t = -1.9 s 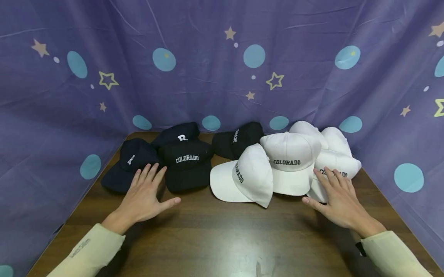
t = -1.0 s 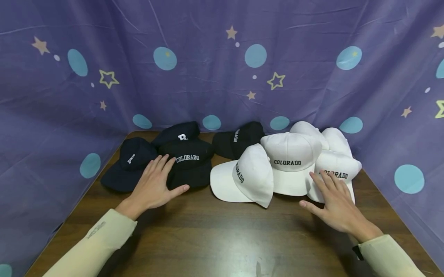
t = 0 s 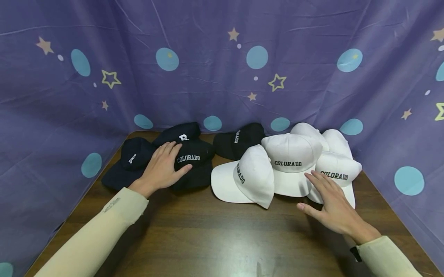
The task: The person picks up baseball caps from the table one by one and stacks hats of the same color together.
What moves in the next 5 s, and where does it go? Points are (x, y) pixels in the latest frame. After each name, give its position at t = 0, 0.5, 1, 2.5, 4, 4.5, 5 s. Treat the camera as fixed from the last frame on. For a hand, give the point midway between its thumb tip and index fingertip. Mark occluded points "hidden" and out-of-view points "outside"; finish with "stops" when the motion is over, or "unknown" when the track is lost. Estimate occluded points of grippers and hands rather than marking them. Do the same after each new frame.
black COLORADO cap: (189, 164) (189, 164) (189, 164) (189, 169) (180, 179) (178, 190) (175, 202)
left hand: (181, 155) (182, 146) (183, 144) (178, 147) (178, 153) (176, 162) (175, 171)

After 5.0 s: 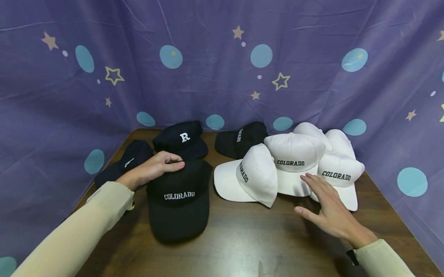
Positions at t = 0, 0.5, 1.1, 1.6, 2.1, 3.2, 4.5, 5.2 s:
black COLORADO cap: (179, 200) (174, 209) (176, 221) stops
left hand: (178, 169) (175, 178) (176, 188) (176, 186) (177, 184) (175, 184) (173, 172) (174, 162)

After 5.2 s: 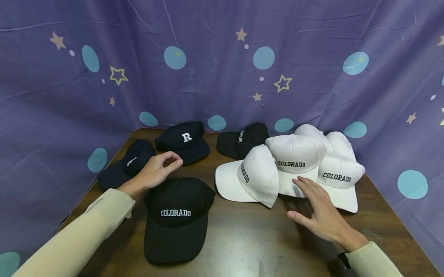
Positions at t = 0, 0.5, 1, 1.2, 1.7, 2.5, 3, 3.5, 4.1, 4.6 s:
navy cap with white R: (184, 142) (184, 142) (184, 142) (184, 142) (184, 142) (184, 142) (189, 147) (192, 151) (192, 153) (192, 146)
left hand: (177, 162) (179, 155) (180, 145) (180, 140) (178, 134) (176, 130) (179, 136) (177, 140) (182, 135) (186, 125)

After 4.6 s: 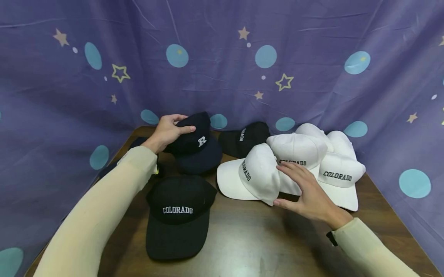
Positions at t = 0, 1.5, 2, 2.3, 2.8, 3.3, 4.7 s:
navy cap with white R: (195, 144) (232, 182) (242, 204) (245, 214) (242, 219) (250, 221) (246, 221)
left hand: (188, 123) (229, 149) (241, 172) (245, 180) (248, 188) (248, 189) (241, 179)
right hand: (271, 185) (282, 185) (287, 187) (288, 187) (283, 190) (281, 191) (281, 187)

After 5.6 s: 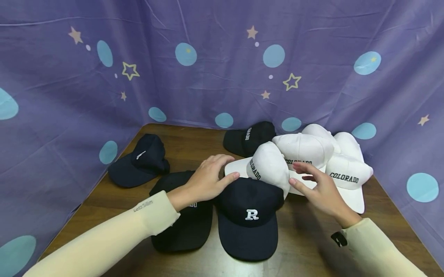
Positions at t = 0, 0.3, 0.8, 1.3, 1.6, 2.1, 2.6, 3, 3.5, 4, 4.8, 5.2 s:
white COLORADO cap: (263, 165) (263, 165) (263, 165) (263, 165) (263, 165) (260, 167) (258, 167) (262, 166) (266, 162) (272, 152) (290, 151) (302, 155)
left hand: (232, 167) (225, 168) (215, 166) (211, 168) stops
right hand: (286, 172) (287, 169) (283, 165) (277, 164) (276, 166) (273, 169) (271, 166) (273, 158) (275, 148) (285, 139) (312, 137) (326, 141)

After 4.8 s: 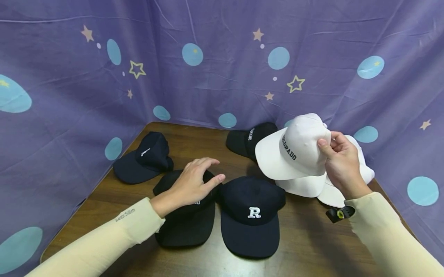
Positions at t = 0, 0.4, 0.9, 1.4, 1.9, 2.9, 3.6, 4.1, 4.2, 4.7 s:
white COLORADO cap: (294, 149) (306, 154) (316, 164) (321, 175) (327, 187) (324, 221) (325, 224) stops
right hand: (315, 138) (328, 141) (343, 152) (350, 163) (357, 174) (343, 197) (337, 197) (333, 195) (333, 193) (333, 183)

